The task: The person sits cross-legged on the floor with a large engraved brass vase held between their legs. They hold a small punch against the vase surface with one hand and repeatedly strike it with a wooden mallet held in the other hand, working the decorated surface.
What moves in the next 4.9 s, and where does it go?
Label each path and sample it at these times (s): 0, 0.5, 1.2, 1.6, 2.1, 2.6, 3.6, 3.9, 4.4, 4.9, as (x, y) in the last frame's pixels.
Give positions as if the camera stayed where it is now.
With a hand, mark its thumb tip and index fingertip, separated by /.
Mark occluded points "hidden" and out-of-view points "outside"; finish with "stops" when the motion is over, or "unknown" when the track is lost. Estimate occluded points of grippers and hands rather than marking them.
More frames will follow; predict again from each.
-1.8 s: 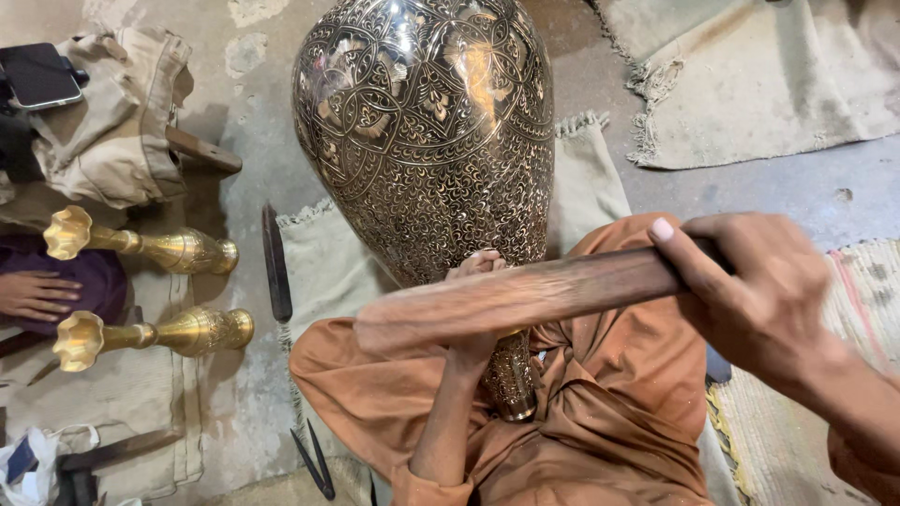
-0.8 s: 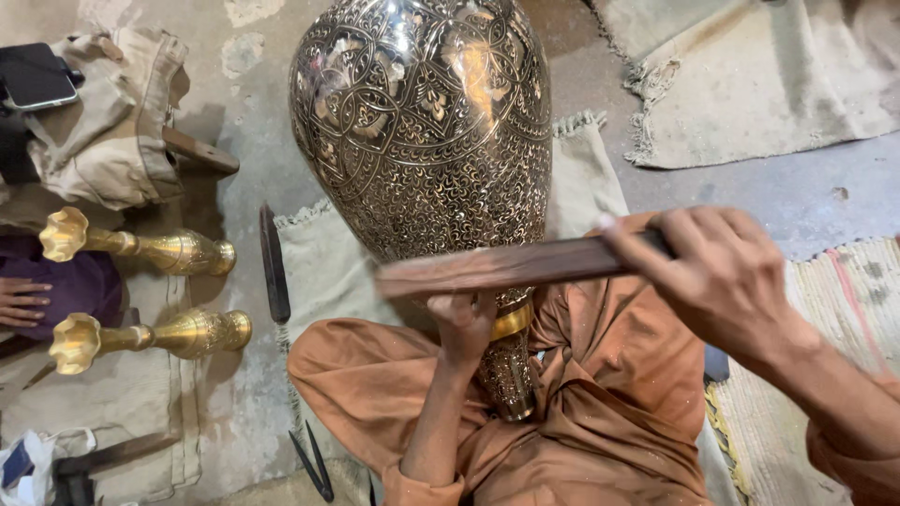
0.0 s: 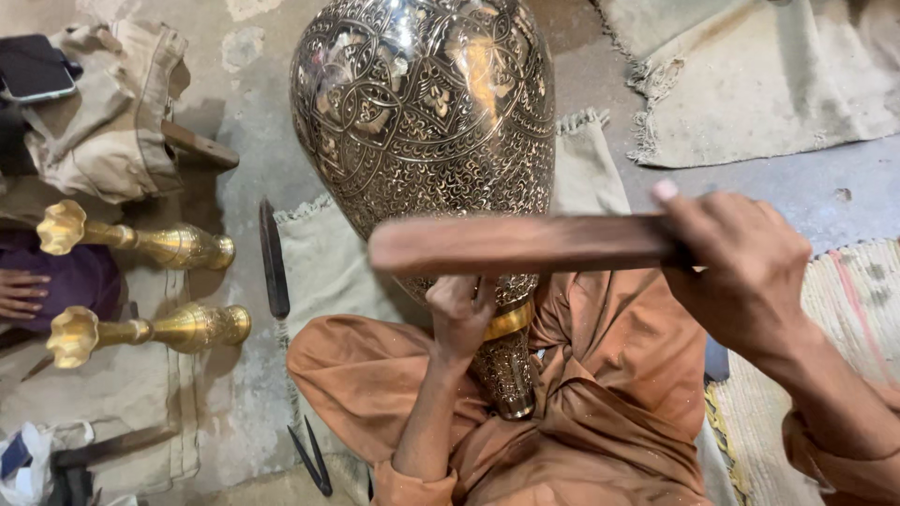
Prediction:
dark wooden mallet stick: (541, 243) (544, 233) (756, 126) (556, 209) (619, 231) (614, 227) (591, 196) (585, 190) (559, 219) (590, 198)
small metal punch: (477, 287) (478, 279) (481, 271) (485, 270) (441, 272) (476, 261) (487, 258) (492, 251) (496, 248) (503, 242)
left hand: (493, 264)/(493, 257) (494, 265)/(491, 257) (497, 265)/(490, 244) (496, 263)/(494, 250) (474, 254)/(462, 249) (502, 249)/(489, 229) (501, 252)/(494, 234) (502, 251)/(500, 225) (495, 253)/(500, 216) (500, 251)/(511, 225)
right hand: (657, 234)/(656, 187) (640, 232)/(634, 201) (654, 233)/(651, 215) (644, 246)/(637, 180) (699, 265)/(701, 210) (727, 237)/(703, 203) (683, 216)/(709, 165) (674, 218)/(691, 164) (656, 231)/(642, 184) (651, 240)/(653, 192)

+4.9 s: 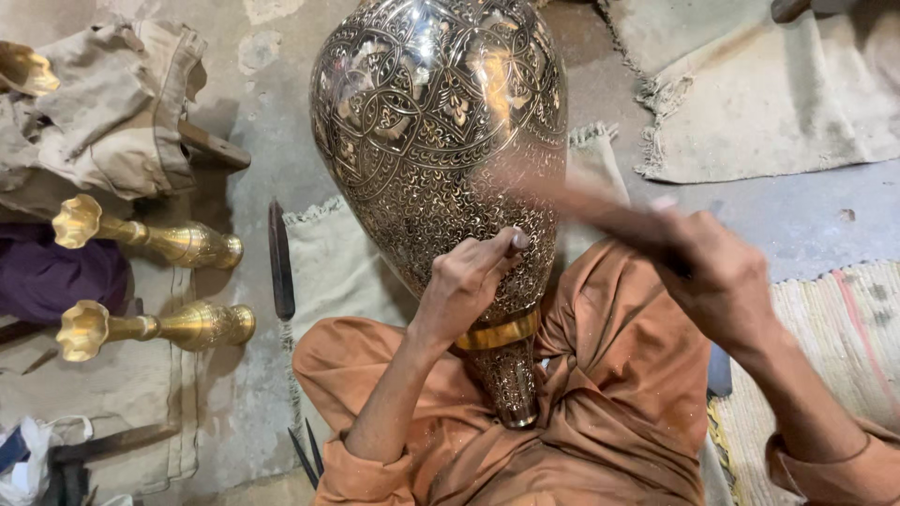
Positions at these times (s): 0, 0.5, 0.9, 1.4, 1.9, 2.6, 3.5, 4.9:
dark wooden mallet stick: (598, 211) (677, 174) (792, 193) (586, 232) (578, 240) (693, 161) (614, 208) (648, 203)
left hand: (507, 260)/(519, 235) (508, 258)/(517, 226) (511, 257)/(522, 227) (515, 256)/(527, 232) (505, 257)/(525, 231) (499, 264)/(502, 229) (502, 264)/(504, 236) (505, 264)/(510, 231)
right hand: (657, 253)/(660, 207) (679, 241)/(734, 190) (681, 243)/(779, 182) (658, 262)/(670, 218) (675, 262)/(654, 223) (686, 243)/(713, 210) (685, 238)/(715, 195) (689, 252)/(738, 212)

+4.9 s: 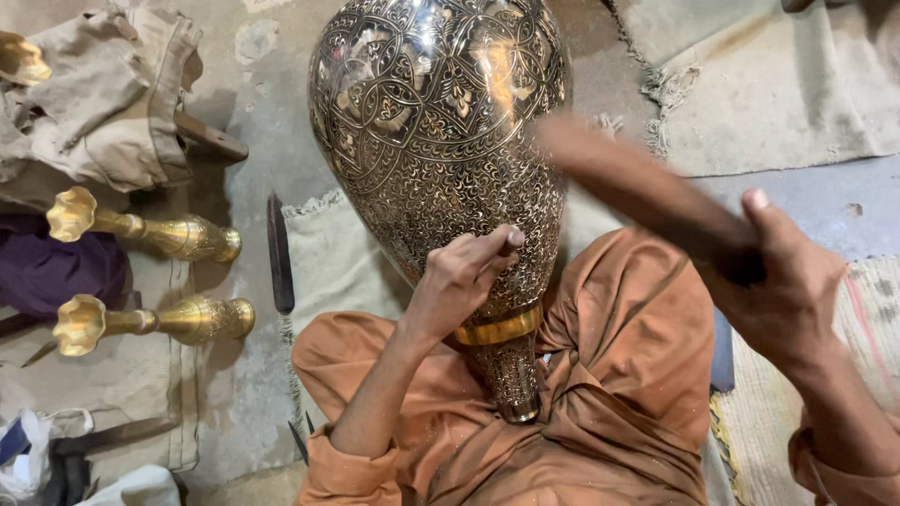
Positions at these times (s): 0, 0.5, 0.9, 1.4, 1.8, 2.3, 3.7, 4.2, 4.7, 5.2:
dark wooden mallet stick: (654, 197) (575, 229) (602, 217) (567, 236) (622, 215) (580, 233) (737, 196) (684, 245) (610, 217) (638, 213)
small metal punch: (508, 247) (509, 247) (513, 247) (516, 247) (517, 246) (519, 250) (433, 300) (498, 268) (508, 262) (516, 260)
left hand: (507, 258)/(512, 225) (503, 256)/(512, 227) (507, 259)/(518, 234) (507, 256)/(518, 233) (505, 262)/(519, 232) (500, 257)/(521, 245) (461, 303)/(450, 294) (507, 272)/(503, 254) (503, 267)/(509, 244) (494, 268)/(513, 247)
right hand: (695, 246)/(746, 207) (674, 266)/(652, 228) (669, 253)/(700, 203) (668, 250)/(644, 220) (649, 266)/(690, 201) (664, 270)/(654, 222) (712, 282)/(716, 257) (667, 321)/(683, 296) (706, 226)/(704, 172) (639, 263)/(664, 197)

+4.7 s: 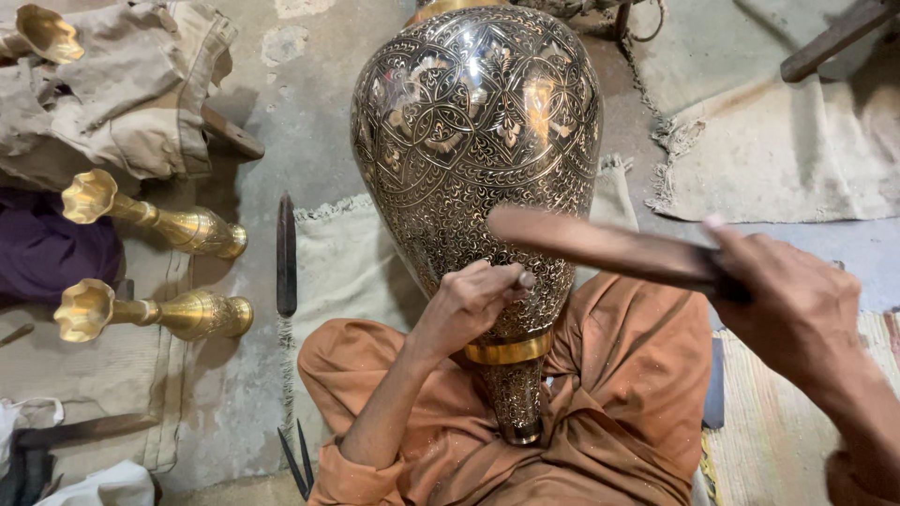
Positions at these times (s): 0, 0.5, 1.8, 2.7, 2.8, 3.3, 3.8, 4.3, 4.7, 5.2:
dark wooden mallet stick: (619, 252) (644, 251) (723, 235) (768, 171) (740, 180) (573, 272) (510, 301) (573, 265) (558, 263) (481, 256)
small metal punch: (517, 285) (523, 284) (523, 274) (460, 297) (470, 296) (481, 309) stops
left hand: (512, 291)/(521, 269) (500, 290)/(521, 272) (527, 283)/(529, 258) (494, 285)/(478, 274) (503, 282)/(480, 257) (500, 275)/(487, 262) (484, 292)/(491, 270) (499, 283)/(494, 270) (497, 287)/(491, 282) (497, 289)/(491, 280)
right hand: (708, 269)/(711, 219) (641, 298)/(670, 238) (671, 286)/(699, 258) (724, 318)/(786, 261) (699, 299)/(742, 255) (718, 255)/(629, 245) (638, 252)/(579, 222) (648, 231)/(590, 211) (648, 226)/(587, 211) (641, 223)/(593, 190)

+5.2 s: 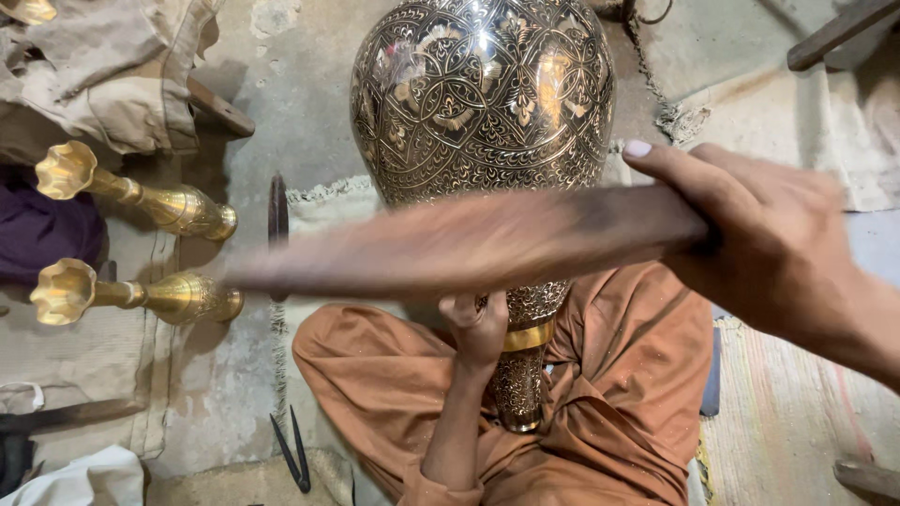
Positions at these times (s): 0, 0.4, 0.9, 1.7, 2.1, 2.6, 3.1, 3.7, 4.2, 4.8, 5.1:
dark wooden mallet stick: (485, 242) (485, 204) (561, 239) (576, 161) (535, 250) (555, 249) (582, 216) (627, 223) (656, 232) (677, 217) (648, 225)
small metal punch: (481, 301) (482, 288) (482, 292) (484, 285) (480, 295) (481, 295) (489, 285) (468, 276) (514, 246) (535, 240) (535, 242)
left hand: (496, 276)/(491, 267) (502, 271)/(491, 273) (505, 271)/(495, 266) (506, 273)/(494, 261) (508, 271)/(501, 259) (507, 273)/(505, 260) (506, 279)/(502, 255) (498, 262)/(480, 242) (528, 261)/(527, 216) (527, 257)/(539, 227) (525, 258)/(541, 228)
right hand: (651, 211)/(603, 176) (650, 218)/(641, 141) (659, 216)/(600, 182) (628, 236)/(627, 165) (629, 219)/(604, 178) (651, 211)/(606, 186) (657, 240)/(663, 175) (738, 247)/(721, 188) (723, 269)/(733, 217) (729, 252)/(751, 216) (700, 247)/(729, 203)

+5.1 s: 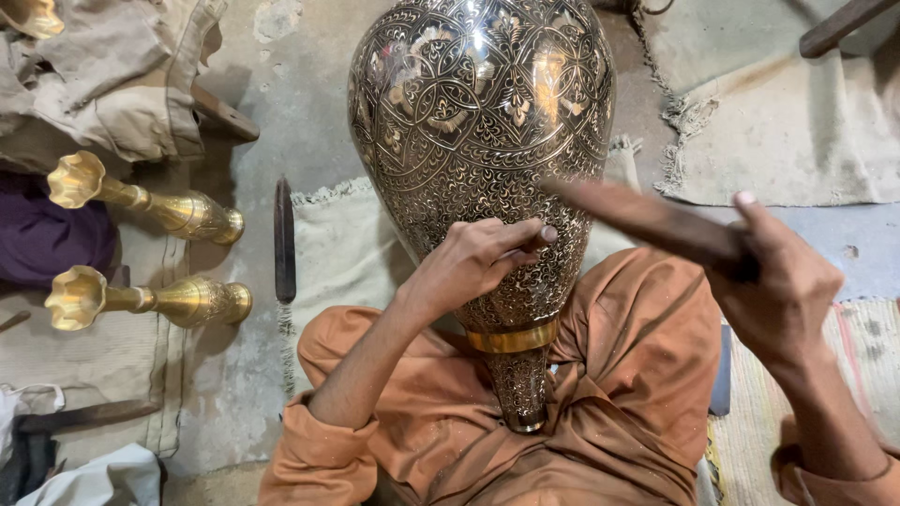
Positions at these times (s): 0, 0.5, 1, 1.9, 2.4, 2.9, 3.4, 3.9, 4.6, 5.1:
dark wooden mallet stick: (654, 222) (609, 235) (835, 198) (801, 215) (599, 233) (630, 223) (674, 207) (623, 224) (604, 225) (822, 212)
right hand: (708, 243)/(737, 198) (706, 252)/(695, 221) (693, 238)/(723, 209) (693, 249)/(749, 208) (674, 248)/(670, 220) (675, 259)/(696, 206) (691, 240)/(719, 201) (668, 258)/(689, 201) (685, 237)/(687, 215) (718, 228)/(790, 185)

